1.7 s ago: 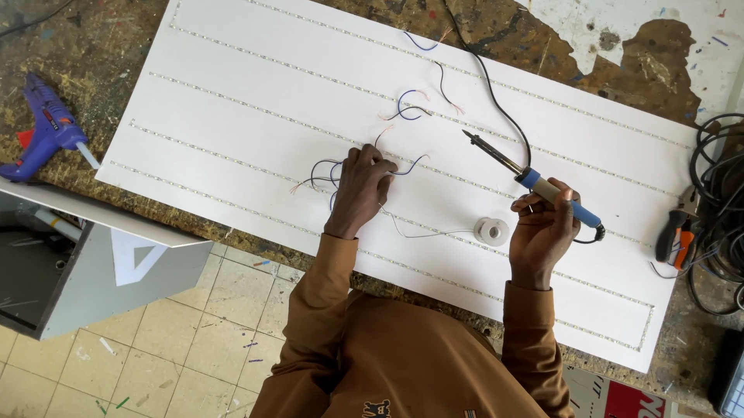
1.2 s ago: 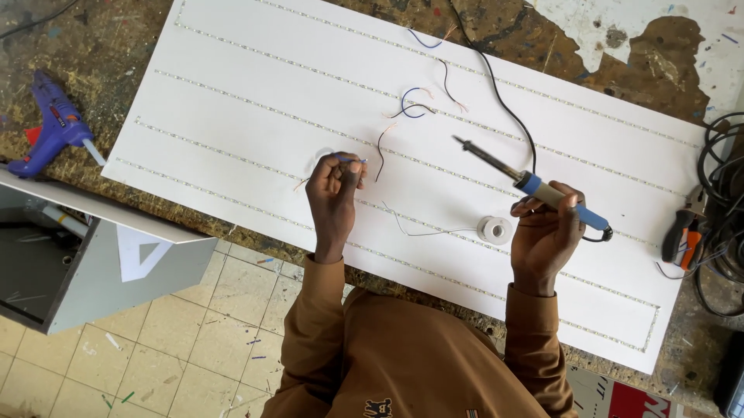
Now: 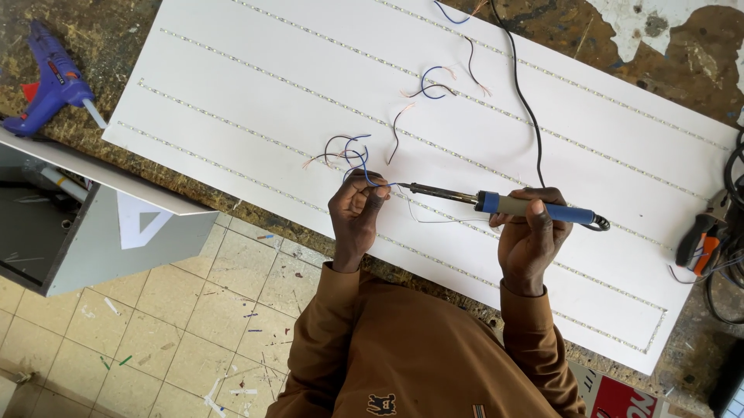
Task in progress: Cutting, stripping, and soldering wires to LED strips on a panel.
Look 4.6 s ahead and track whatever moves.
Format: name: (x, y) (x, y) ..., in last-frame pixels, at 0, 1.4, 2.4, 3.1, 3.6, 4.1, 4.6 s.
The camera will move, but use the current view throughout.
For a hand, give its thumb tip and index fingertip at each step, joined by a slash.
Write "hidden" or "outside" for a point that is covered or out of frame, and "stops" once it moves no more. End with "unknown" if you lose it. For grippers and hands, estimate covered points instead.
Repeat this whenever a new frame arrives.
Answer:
blue soldering iron: (493, 202) (494, 200) (498, 197) (505, 194) (503, 194) (507, 192) (523, 191)
short blue wire: (366, 175) (368, 176) (357, 169) (351, 141) hidden hidden hidden
left hand: (384, 188)/(385, 185) (386, 187)/(387, 184) (375, 179)/(376, 175) (350, 153)/(353, 152) (351, 155)/(359, 154) (340, 154)/(354, 150) (376, 157)/(398, 157)
right hand: (537, 204)/(517, 198) (539, 200)/(518, 195) (547, 197)/(526, 193) (553, 192)/(529, 189) (548, 193)/(526, 189) (554, 193)/(530, 187) (570, 195)/(546, 189)

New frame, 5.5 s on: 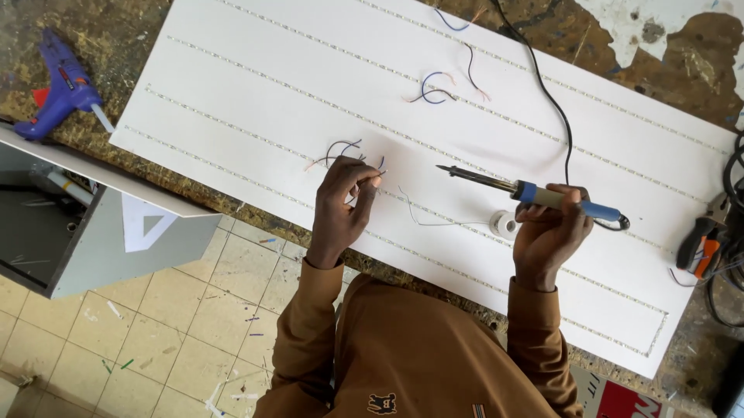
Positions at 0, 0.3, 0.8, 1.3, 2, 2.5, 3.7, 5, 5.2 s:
blue soldering iron: (527, 193) (499, 198) (494, 198) (492, 199) (491, 201) (501, 196) (546, 177) (527, 183) (516, 194)
short black wire: (364, 185) (373, 198) (375, 197) (376, 196) (373, 198) (354, 164) hidden hidden hidden
short black wire: (436, 91) (436, 91) (436, 91) (436, 91) (436, 91) (436, 91) (439, 87) (350, 138) (363, 174)
short blue wire: (422, 86) (422, 86) (422, 86) (422, 86) (422, 86) (422, 86) (429, 79) (409, 173) (409, 173)
left hand: (376, 178)/(382, 177) (385, 189)/(391, 188) (388, 188)/(393, 188) (388, 188)/(393, 188) (386, 190)/(392, 191) (361, 168)/(367, 167) (431, 108)/(439, 104) (364, 137)/(365, 132) (372, 165)/(374, 160)
right hand: (574, 195)/(552, 191) (549, 194)/(526, 193) (540, 197)/(516, 193) (539, 198)/(517, 195) (536, 198)/(516, 196) (545, 194)/(525, 192) (590, 187)/(565, 178) (572, 188)/(548, 179) (564, 191)/(538, 187)

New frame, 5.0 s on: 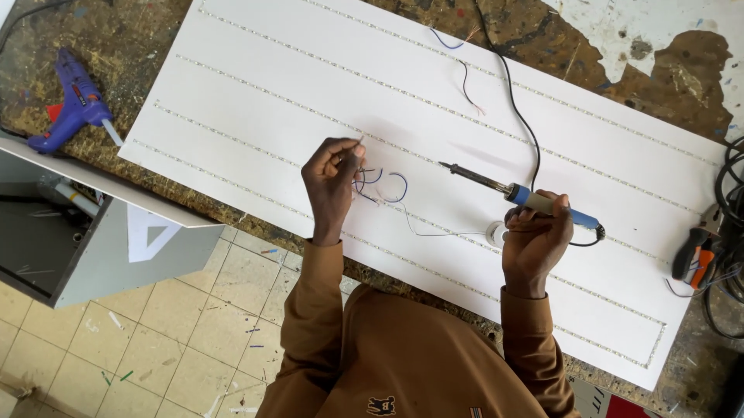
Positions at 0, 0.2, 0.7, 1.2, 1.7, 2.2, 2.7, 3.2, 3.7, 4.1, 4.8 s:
blue soldering iron: (520, 195) (508, 206) (493, 210) (487, 209) (485, 209) (488, 209) (492, 209) (496, 207) (509, 204) (523, 204) (517, 207)
short black wire: (346, 152) (358, 187) (373, 206) (373, 204) (373, 205) (374, 204) (365, 201) (351, 169) hidden hidden hidden
short blue wire: (406, 186) (406, 186) (406, 186) (406, 186) (406, 186) (406, 186) (406, 186) (406, 186) (406, 186) (407, 190) (335, 190)
left hand: (361, 151)/(362, 146) (368, 178)/(370, 173) (389, 203)/(391, 201) (390, 202)/(390, 202) (389, 203)/(389, 202) (389, 203)/(390, 203) (382, 202)/(384, 201) (354, 172)/(356, 172) (375, 174)/(382, 170) (390, 178)/(394, 177) (354, 177)/(358, 170)
right hand: (563, 200)/(539, 191) (555, 203)/(529, 199) (541, 204)/(515, 204) (532, 203)/(508, 203) (529, 202)/(505, 202) (529, 204)/(515, 205) (537, 205)/(520, 206) (537, 204)/(518, 204) (550, 205)/(529, 202) (569, 208)/(543, 201) (562, 209)/(537, 203)

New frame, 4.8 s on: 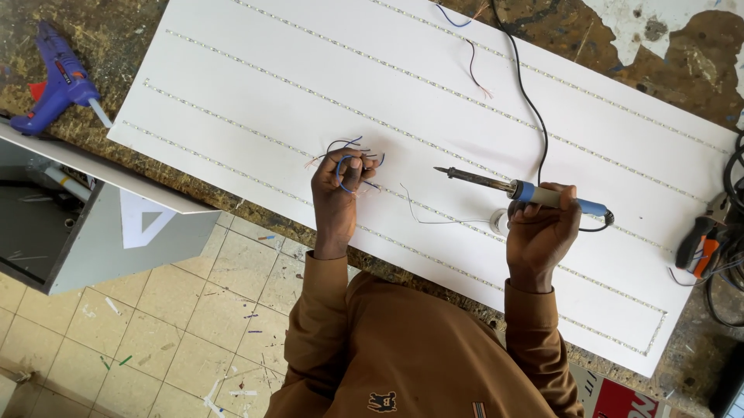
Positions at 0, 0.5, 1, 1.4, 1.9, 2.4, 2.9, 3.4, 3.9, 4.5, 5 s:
blue soldering iron: (524, 192) (502, 198) (497, 197) (492, 197) (490, 198) (491, 198) (490, 197) (495, 197) (504, 193) (507, 190) (562, 160)
short blue wire: (338, 172) (362, 193) (379, 199) (377, 199) (376, 199) (377, 198) (377, 198) (373, 196) (361, 157) hidden hidden
left hand: (357, 159)/(360, 152) (381, 176)/(381, 171) (392, 186)/(389, 180) (388, 186)/(386, 183) (387, 186)/(385, 182) (388, 186)/(385, 184) (388, 186)/(385, 182) (385, 184)/(382, 180) (363, 150)/(364, 147) (362, 155)/(359, 149) (381, 146)/(381, 140)
right hand: (571, 193)/(545, 187) (553, 193)/(526, 191) (544, 193)/(519, 193) (539, 193)/(515, 192) (537, 192)/(513, 190) (538, 193)/(514, 192) (537, 193)/(513, 191) (542, 193)/(517, 192) (553, 192)/(528, 190) (554, 187)/(527, 184) (609, 164)/(588, 179)

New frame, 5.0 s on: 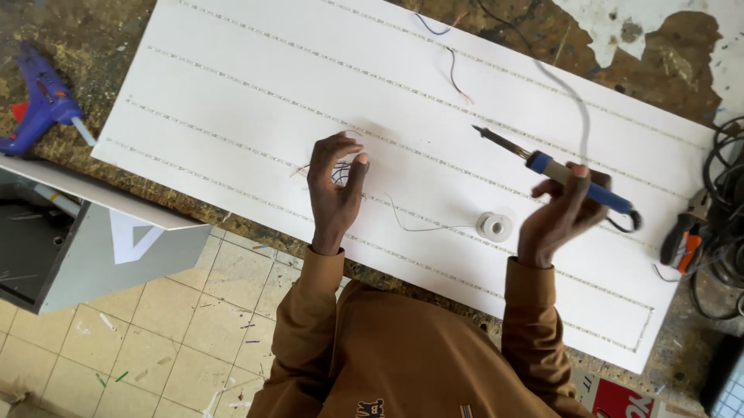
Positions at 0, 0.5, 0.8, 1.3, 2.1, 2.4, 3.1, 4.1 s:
blue soldering iron: (542, 164) (547, 161) (540, 159) (539, 164) (474, 198) stops
short black wire: (451, 72) (451, 72) (450, 72) (417, 108) (355, 197) (360, 198) stops
left hand: (363, 156)/(363, 151) (438, 102)/(436, 102) (454, 61)/(446, 60) (423, 112)/(429, 106) (367, 195)/(370, 193) (372, 196)/(375, 196) stops
right hand: (587, 167)/(568, 182) (582, 179)/(561, 170) (577, 176)/(556, 166) (582, 182)/(559, 168) (522, 191)/(494, 189) stops

